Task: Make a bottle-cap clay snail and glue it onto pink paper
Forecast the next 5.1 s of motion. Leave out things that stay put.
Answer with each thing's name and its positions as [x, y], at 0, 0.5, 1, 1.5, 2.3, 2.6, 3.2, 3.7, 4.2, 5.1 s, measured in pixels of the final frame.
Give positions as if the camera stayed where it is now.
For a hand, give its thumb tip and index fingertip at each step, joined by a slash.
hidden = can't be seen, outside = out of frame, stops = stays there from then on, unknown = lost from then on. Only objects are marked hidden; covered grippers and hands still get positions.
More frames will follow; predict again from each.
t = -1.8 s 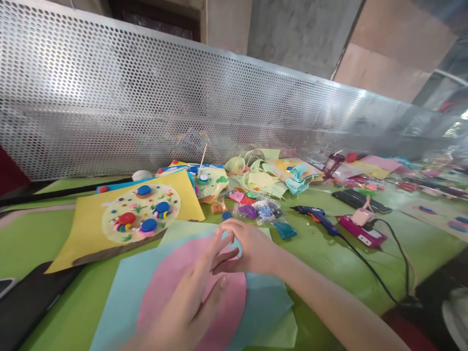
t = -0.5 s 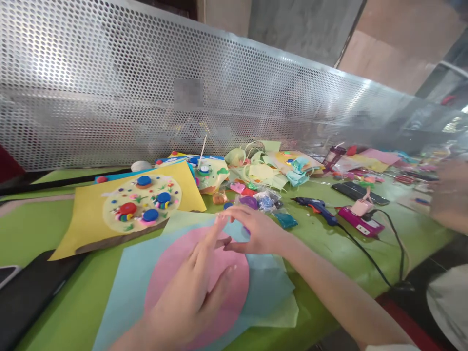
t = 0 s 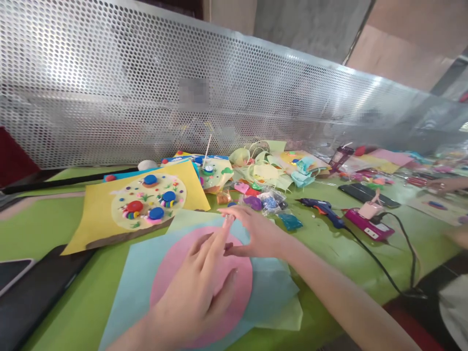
blue bottle-cap snail with purple clay body: [267, 225] [267, 225] [267, 225] [267, 225] hidden hidden [262, 226] [263, 227] [259, 224] [242, 242]
left hand: [229, 269]/[233, 225] [233, 269]/[235, 226] [228, 260]/[219, 218] [228, 280]/[225, 226] [225, 254]/[212, 212] [228, 251]/[208, 213] [226, 237]/[207, 213] [223, 234]/[205, 210] [223, 235]/[205, 211] [230, 244]/[208, 219]
right hand: [224, 253]/[217, 212] [223, 257]/[214, 211] [217, 257]/[213, 223] [213, 263]/[204, 226] [226, 255]/[218, 215] [228, 267]/[216, 220] [257, 231]/[255, 224] [259, 235]/[257, 226] [254, 236]/[253, 224] [247, 268]/[238, 246]

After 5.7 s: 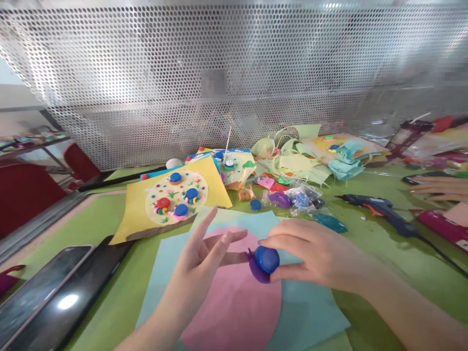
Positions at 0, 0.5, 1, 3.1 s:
blue bottle-cap snail with purple clay body: [264, 262] [264, 263] [265, 262] [246, 252]
right hand: [273, 276]/[264, 250] [271, 281]/[266, 252] [272, 277]/[266, 250] [248, 260]/[248, 244]

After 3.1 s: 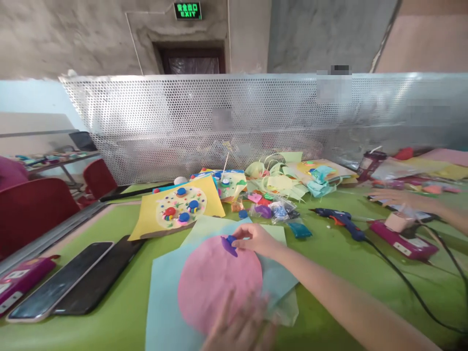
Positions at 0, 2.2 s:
blue bottle-cap snail with purple clay body: [230, 244] [227, 217]
dark blue hot glue gun: [339, 219] [319, 183]
right hand: [231, 248]/[233, 240] [313, 192]/[316, 193]

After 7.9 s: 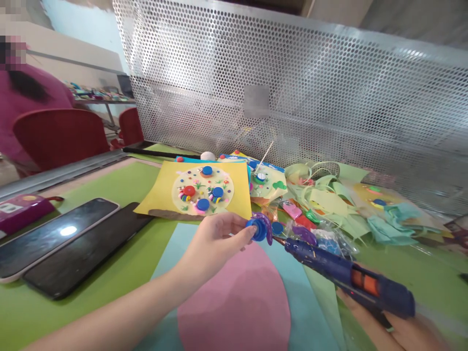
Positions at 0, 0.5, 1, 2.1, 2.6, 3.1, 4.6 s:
blue bottle-cap snail with purple clay body: [260, 229] [266, 240] [296, 320] outside [341, 295] [333, 293] [329, 289]
dark blue hot glue gun: hidden [386, 228] [416, 283] [420, 288] stops
left hand: [256, 226]/[251, 236] [261, 244]/[260, 248] [283, 314]/[300, 307] outside/[331, 347] [273, 279]/[319, 253] [273, 282]/[324, 257] [274, 286]/[322, 265]

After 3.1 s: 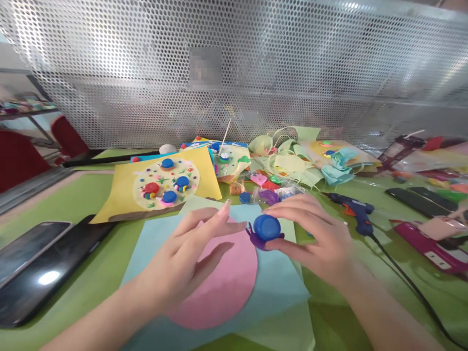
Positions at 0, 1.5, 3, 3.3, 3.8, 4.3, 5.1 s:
blue bottle-cap snail with purple clay body: [265, 231] [265, 229] [209, 226] stops
left hand: [222, 240]/[232, 204] [222, 243]/[235, 211] [176, 180]/[189, 196] [183, 184]/[193, 199] [198, 203]/[204, 194] [176, 222]/[209, 192] [178, 224]/[206, 198]
right hand: [265, 240]/[267, 220] [265, 238]/[268, 217] [215, 239]/[208, 220] [218, 244]/[207, 224] [227, 233]/[214, 211] [226, 262]/[220, 222] [223, 272]/[221, 228]

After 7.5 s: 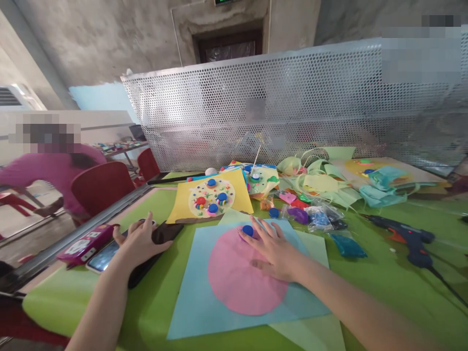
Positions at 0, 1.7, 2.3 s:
left hand: [170, 237]/[151, 212] [174, 214]/[175, 207] [147, 229]/[147, 198]

